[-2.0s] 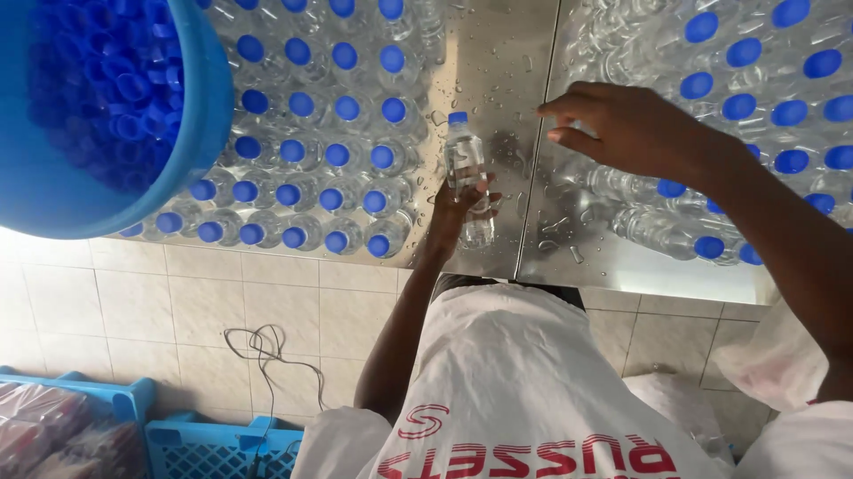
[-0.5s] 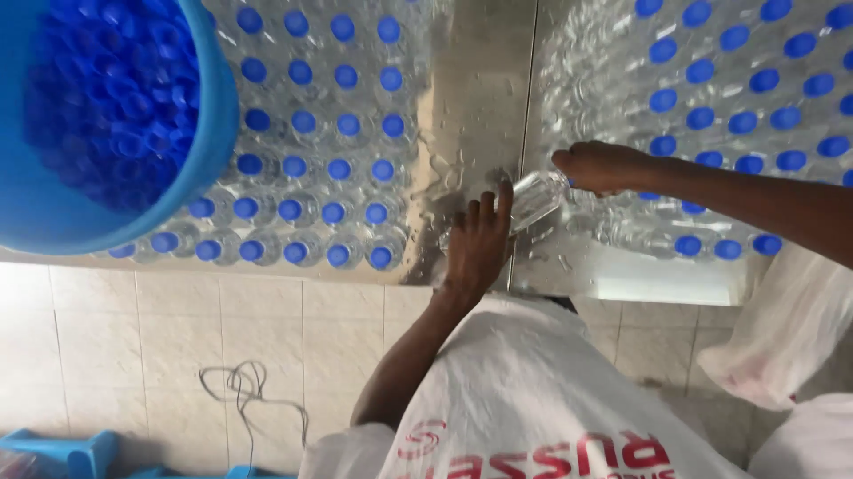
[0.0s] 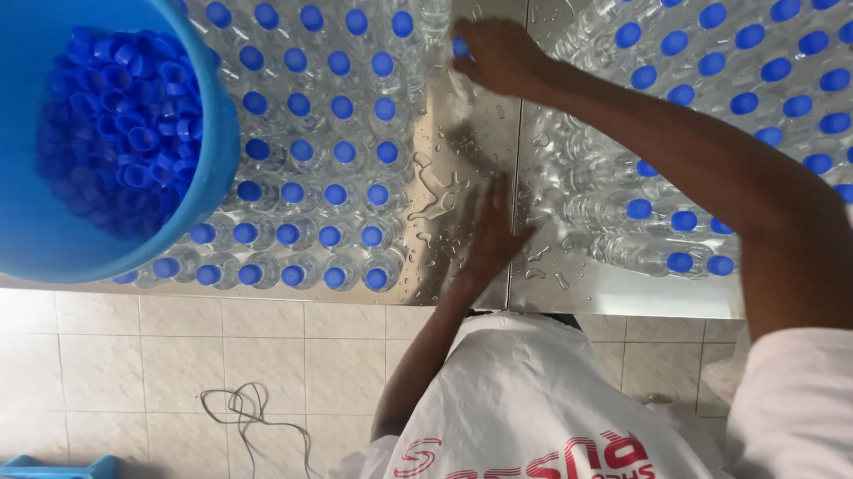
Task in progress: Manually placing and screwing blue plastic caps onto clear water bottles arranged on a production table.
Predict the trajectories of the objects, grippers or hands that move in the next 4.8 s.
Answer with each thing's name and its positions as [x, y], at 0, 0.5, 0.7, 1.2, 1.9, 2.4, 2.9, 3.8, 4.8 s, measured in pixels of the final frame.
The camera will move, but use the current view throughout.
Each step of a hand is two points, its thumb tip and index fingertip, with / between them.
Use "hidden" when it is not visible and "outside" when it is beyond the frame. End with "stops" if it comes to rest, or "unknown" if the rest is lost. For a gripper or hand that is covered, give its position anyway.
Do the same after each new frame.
clear water bottle with blue cap: [461, 85] [446, 46] [440, 30] stops
clear water bottle with blue cap: [596, 209] [596, 209] [571, 212] [463, 215] [480, 258] [498, 302] [499, 203] [444, 78] [444, 78]
left hand: [542, 225]/[506, 174] [601, 230]/[589, 191] [581, 237]/[559, 199] [483, 221]/[470, 204] [491, 279]/[487, 237] [480, 320]/[514, 311] [502, 228]/[477, 180] [623, 207]/[598, 165] [476, 232]/[469, 208]
right hand: [454, 62]/[463, 47] [540, 81]/[524, 47] [610, 124]/[590, 91] [551, 169]/[538, 153] [516, 221]/[498, 199] [553, 267]/[554, 245] [510, 158]/[526, 169] [611, 147]/[596, 135] [492, 178]/[469, 164]

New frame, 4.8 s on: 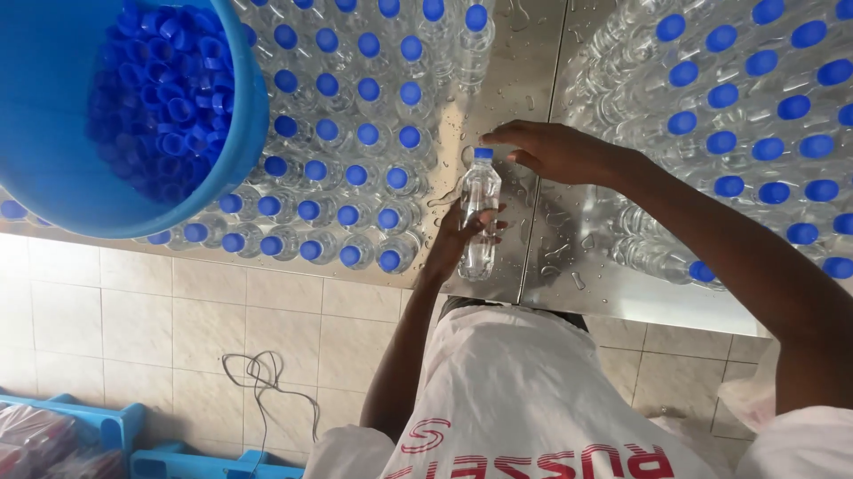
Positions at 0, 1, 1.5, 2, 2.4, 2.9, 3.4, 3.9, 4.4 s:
clear water bottle with blue cap: [480, 213] [503, 272] [476, 153] [447, 87] stops
clear water bottle with blue cap: hidden hidden hidden hidden [586, 157] [477, 208] [473, 233] [491, 238] [497, 269]
left hand: [491, 215]/[487, 191] [510, 300]/[515, 251] [502, 186]/[457, 141] [632, 173]/[607, 124] [597, 181]/[580, 153] [491, 213]/[488, 200] [480, 254]/[479, 218] [496, 269]/[501, 213] [486, 301]/[514, 275]
right hand: [512, 160]/[490, 145] [540, 218]/[566, 237] [463, 136]/[477, 118] [566, 65]/[567, 31] [741, 156]/[725, 145] [542, 171]/[537, 161] [494, 193]/[498, 181] [551, 218]/[522, 182] [551, 247]/[544, 217]

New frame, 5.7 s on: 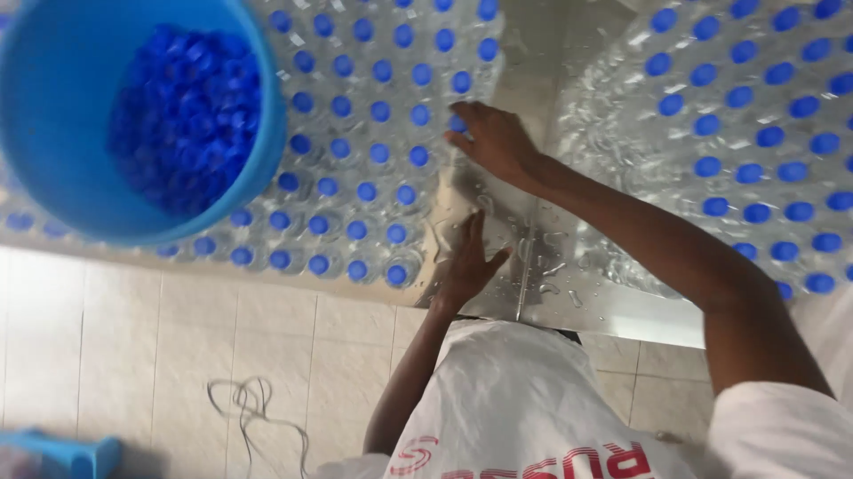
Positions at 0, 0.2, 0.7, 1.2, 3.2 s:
clear water bottle with blue cap: hidden hidden [583, 139] [514, 240] [511, 266]
left hand: [510, 250]/[480, 210] [511, 252]/[490, 215] [533, 243]/[518, 208] [533, 276]/[521, 222] [497, 286]/[509, 238]
right hand: [444, 141]/[449, 113] [511, 113]/[518, 86] [583, 102]/[601, 91] [525, 228]/[522, 203] [546, 232]/[560, 251]

